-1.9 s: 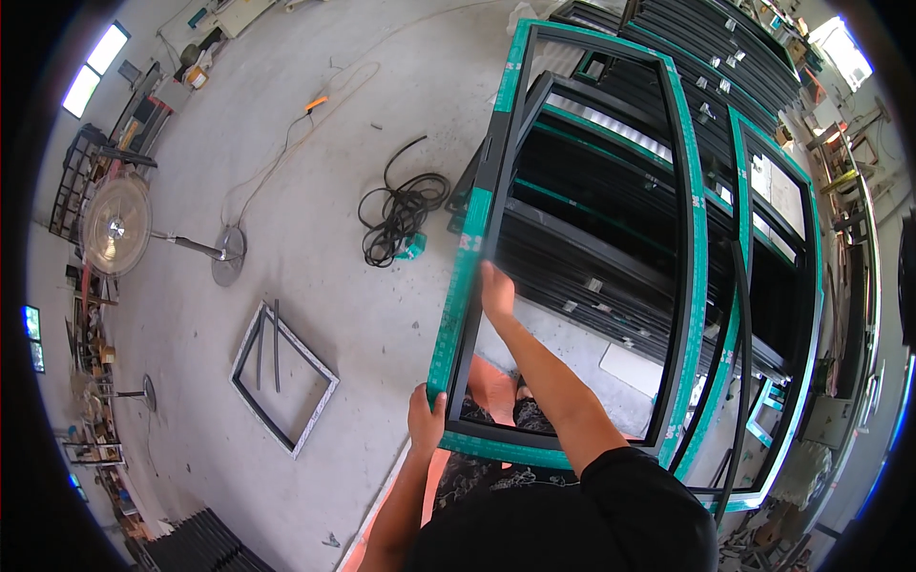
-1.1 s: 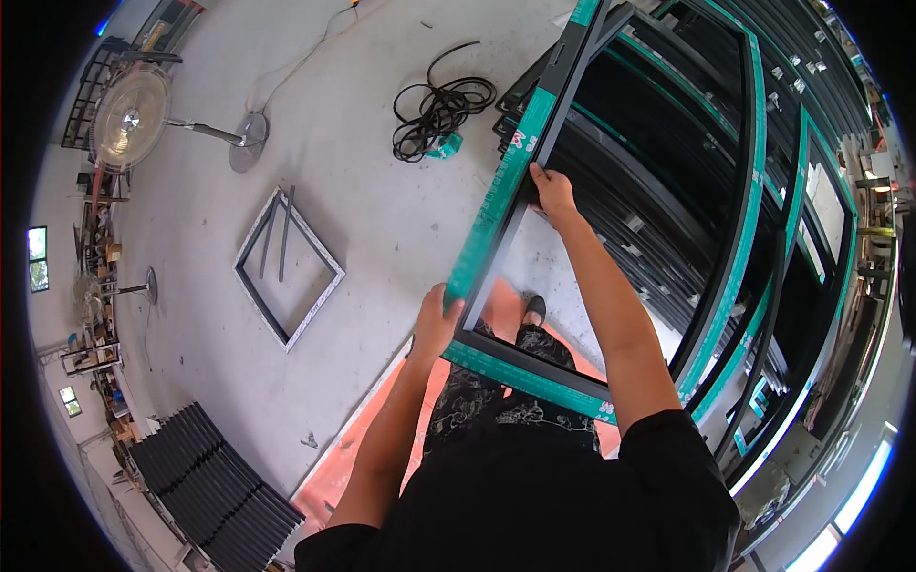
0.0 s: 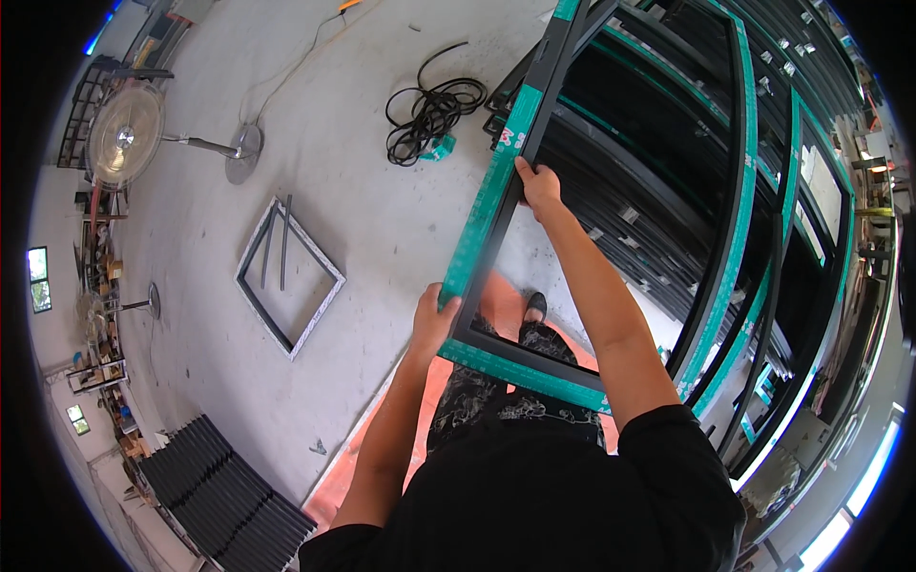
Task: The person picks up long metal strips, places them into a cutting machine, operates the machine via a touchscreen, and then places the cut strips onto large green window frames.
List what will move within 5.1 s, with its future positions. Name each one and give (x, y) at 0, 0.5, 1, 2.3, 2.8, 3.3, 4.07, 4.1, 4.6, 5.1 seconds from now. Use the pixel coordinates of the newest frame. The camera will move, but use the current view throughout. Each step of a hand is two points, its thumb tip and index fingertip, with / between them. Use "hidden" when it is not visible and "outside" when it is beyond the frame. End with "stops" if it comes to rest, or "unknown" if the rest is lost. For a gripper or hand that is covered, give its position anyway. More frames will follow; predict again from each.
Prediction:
long black metal strip: (537, 132) (542, 122) (535, 130) (575, 142) (735, 435) outside (645, 549) (650, 548) (661, 548) (675, 547)
long dark grey metal strip: (773, 307) (773, 307) (773, 307) (773, 307) (773, 307) (773, 307) (734, 415) (738, 421) (773, 482) (787, 520)
left hand: (459, 301)/(447, 289) (454, 305)/(443, 297) (454, 302)/(446, 295) (443, 288)/(436, 280) (451, 254)/(433, 239) (704, 385)/(699, 378) (791, 419)/(781, 424) (796, 430)/(786, 435) (799, 495)/(793, 495) (796, 539)/(793, 538)
right hand: (516, 158)/(519, 174) (512, 165)/(518, 182) (517, 157)/(520, 177) (560, 180)/(549, 195) (677, 442)/(674, 443) (615, 563)/(610, 562) (588, 550)/(580, 550) (595, 550)/(586, 550) (638, 550)/(637, 549) (659, 547)/(658, 546)

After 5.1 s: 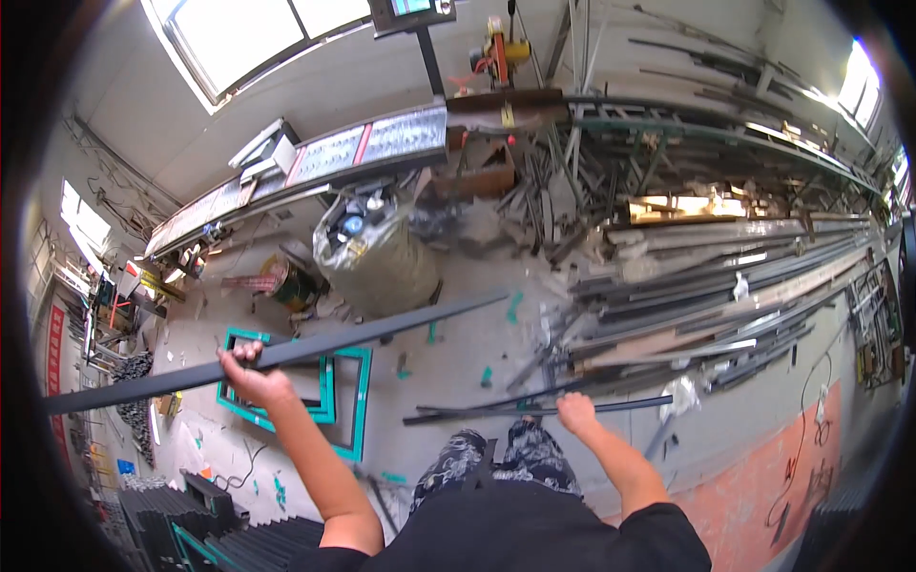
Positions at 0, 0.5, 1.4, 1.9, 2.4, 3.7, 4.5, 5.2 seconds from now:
long black metal strip: (537, 412) (515, 310) hidden hidden hidden hidden hidden hidden
long dark grey metal strip: (272, 357) (339, 255) (442, 127) (418, 140) (416, 131) (429, 131) stops
yellow chop saw head with lever handle: (501, 54) (501, 54) (501, 54) (501, 54) (501, 54) (520, 69) (533, 102) (533, 99)
left hand: (218, 348)/(231, 355) (287, 247)/(297, 253) (447, 136)/(452, 130) (433, 139)/(434, 133) (440, 131)/(436, 124) (452, 126)/(445, 123) stops
right hand: (562, 412)/(563, 409) (513, 242)/(513, 219) (496, 113)/(500, 107) (519, 52)/(522, 53) (516, 43)/(519, 50) (533, 73)/(546, 78) (535, 111)/(543, 117) (535, 105)/(544, 111)

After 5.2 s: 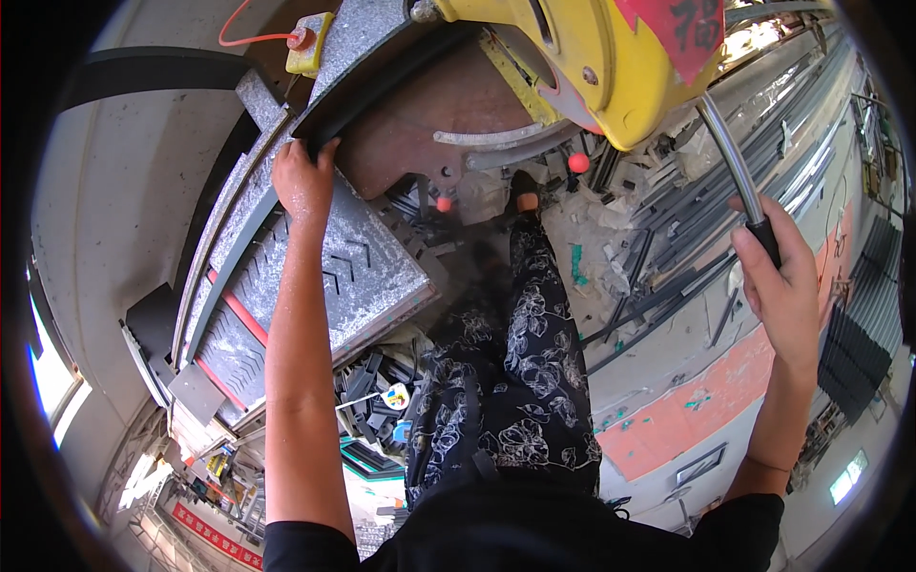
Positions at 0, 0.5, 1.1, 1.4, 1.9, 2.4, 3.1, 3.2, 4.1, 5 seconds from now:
yellow chop saw head with lever handle: (627, 46) (622, 51) (617, 53) (618, 52) (626, 50) (621, 54) (616, 57) (613, 60) (636, 40) (597, 58)
right hand: (738, 230)/(736, 203) (730, 227)/(726, 206) (722, 225)/(720, 205) (731, 227)/(728, 204) (734, 230)/(733, 203) (726, 227)/(723, 205) (718, 224)/(716, 204) (711, 222)/(710, 204) (757, 234)/(757, 202) (695, 213)/(692, 210)

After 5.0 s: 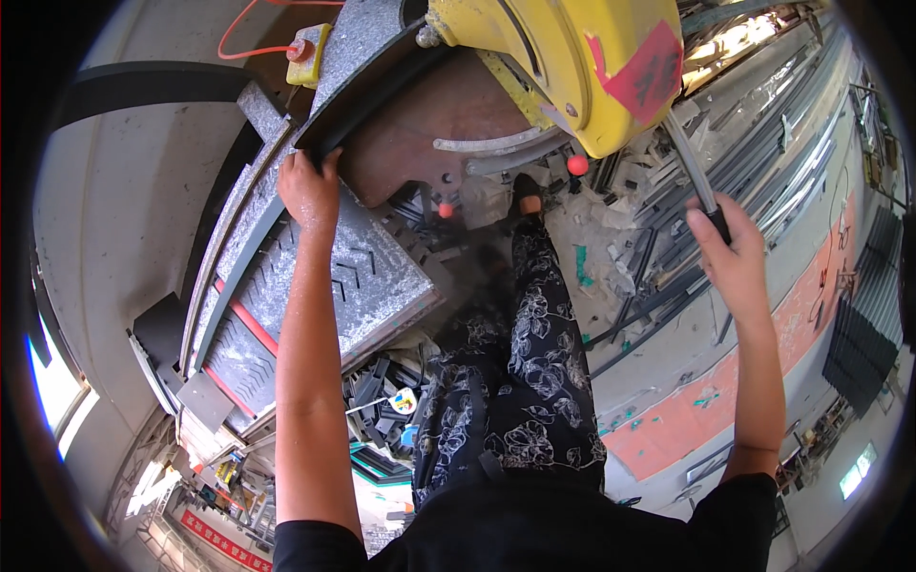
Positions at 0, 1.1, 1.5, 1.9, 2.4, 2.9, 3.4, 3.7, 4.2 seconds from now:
long dark grey metal strip: (293, 180) (300, 177) (331, 217) (493, 375) (518, 419) (553, 464) (633, 444) (671, 482) (661, 484)
yellow chop saw head with lever handle: (590, 60) (546, 10) hidden hidden hidden hidden hidden hidden hidden
left hand: (335, 149)/(309, 161) (343, 149)/(318, 157) (389, 187)/(362, 191) (631, 327)/(587, 314) (624, 313)/(592, 315) (602, 332)/(592, 331) (580, 449)/(592, 429) (591, 494)/(607, 467) (604, 498)/(611, 480)

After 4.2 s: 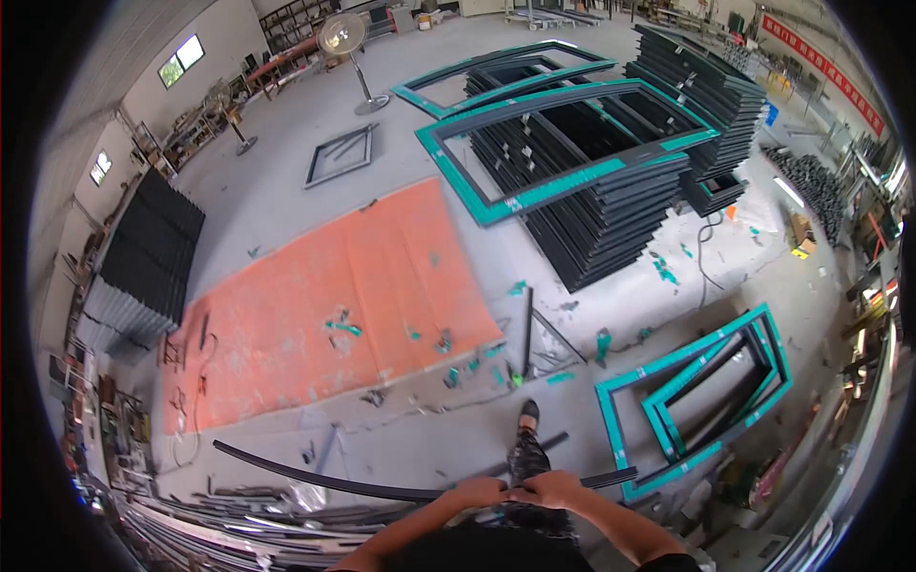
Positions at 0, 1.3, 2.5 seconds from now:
long dark grey metal strip: (422, 495) (384, 102) (481, 69)
left hand: (518, 496)/(502, 495) (386, 113)/(391, 103) (413, 100)/(414, 98)
right hand: (519, 494)/(537, 490) (402, 167)/(408, 177) (468, 79)/(465, 87)

